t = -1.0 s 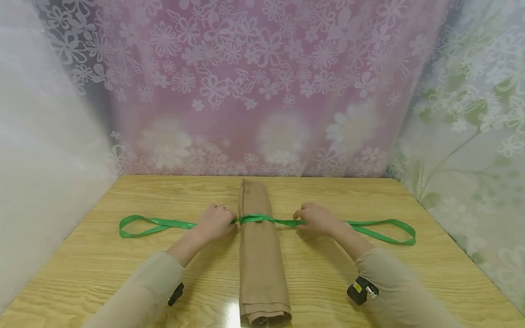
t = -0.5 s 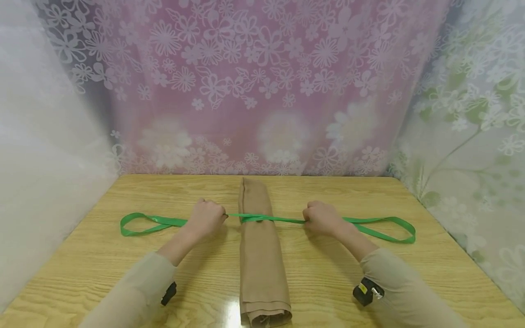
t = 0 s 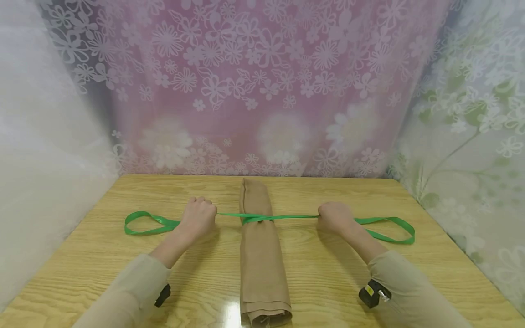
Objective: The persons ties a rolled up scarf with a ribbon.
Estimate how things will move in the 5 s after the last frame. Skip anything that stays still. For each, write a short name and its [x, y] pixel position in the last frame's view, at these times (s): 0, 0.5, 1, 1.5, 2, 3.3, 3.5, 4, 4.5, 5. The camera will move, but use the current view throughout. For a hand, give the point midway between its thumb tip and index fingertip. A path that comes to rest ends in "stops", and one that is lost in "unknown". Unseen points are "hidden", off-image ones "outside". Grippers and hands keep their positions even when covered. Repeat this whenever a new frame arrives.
left hand: [212, 215] [211, 215] [218, 206] [225, 192] [226, 188] [247, 182] [248, 181] [254, 181] [259, 181] [264, 179]
right hand: [332, 219] [332, 212] [333, 203] [329, 191] [331, 185] [321, 174] [317, 176] [307, 183] [298, 186] [288, 190]

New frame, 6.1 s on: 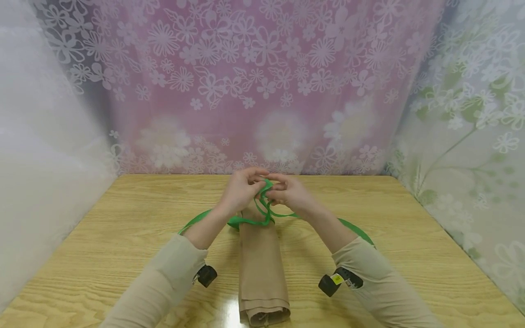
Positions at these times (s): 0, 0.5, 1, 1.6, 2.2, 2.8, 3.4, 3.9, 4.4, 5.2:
left hand: [274, 179] [272, 179] [269, 179] [270, 184] [270, 186] [269, 185] [268, 183] [269, 183] [269, 182] [265, 188]
right hand: [270, 186] [270, 184] [271, 180] [268, 188] [277, 205] [273, 200] [272, 193] [272, 194] [270, 200] [272, 189]

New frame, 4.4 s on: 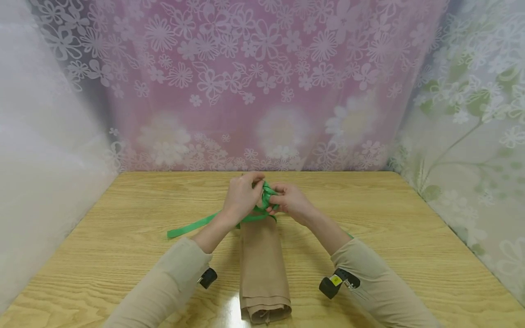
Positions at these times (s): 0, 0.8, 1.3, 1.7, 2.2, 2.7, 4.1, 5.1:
left hand: [270, 180] [265, 185] [262, 188] [259, 189] [255, 191] [252, 196] [239, 197] [234, 196]
right hand: [270, 197] [272, 186] [276, 185] [280, 181] [283, 182] [293, 193] [324, 201] [340, 199]

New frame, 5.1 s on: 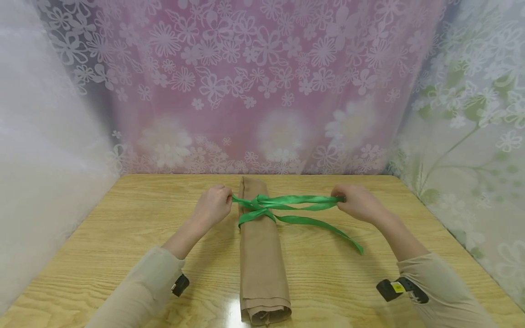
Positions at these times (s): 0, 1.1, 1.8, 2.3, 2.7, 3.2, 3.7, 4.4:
left hand: [235, 198] [228, 197] [215, 196] [209, 192] [205, 189] [195, 197] [184, 206] [173, 214]
right hand: [340, 201] [349, 199] [359, 196] [361, 198] [362, 197] [369, 198] [368, 206] [370, 211]

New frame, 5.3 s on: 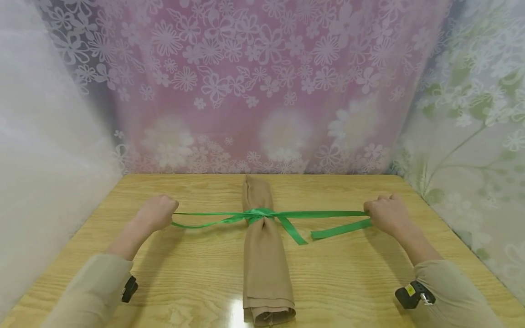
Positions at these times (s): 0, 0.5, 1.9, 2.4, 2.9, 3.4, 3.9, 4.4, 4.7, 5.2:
left hand: [174, 213] [172, 206] [122, 203] [107, 204] [104, 206] [101, 208] [116, 214] [129, 219] [138, 212] [182, 204]
right hand: [373, 214] [378, 212] [420, 204] [433, 204] [443, 204] [448, 198] [437, 210] [419, 218] [409, 210] [378, 201]

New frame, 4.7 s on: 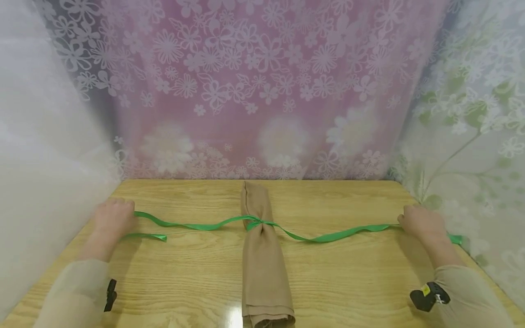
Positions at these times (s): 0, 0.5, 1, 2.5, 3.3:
left hand: [137, 217] [181, 209] [223, 213] [235, 220] [231, 225]
right hand: [407, 216] [376, 207] [343, 209] [306, 224] [311, 220]

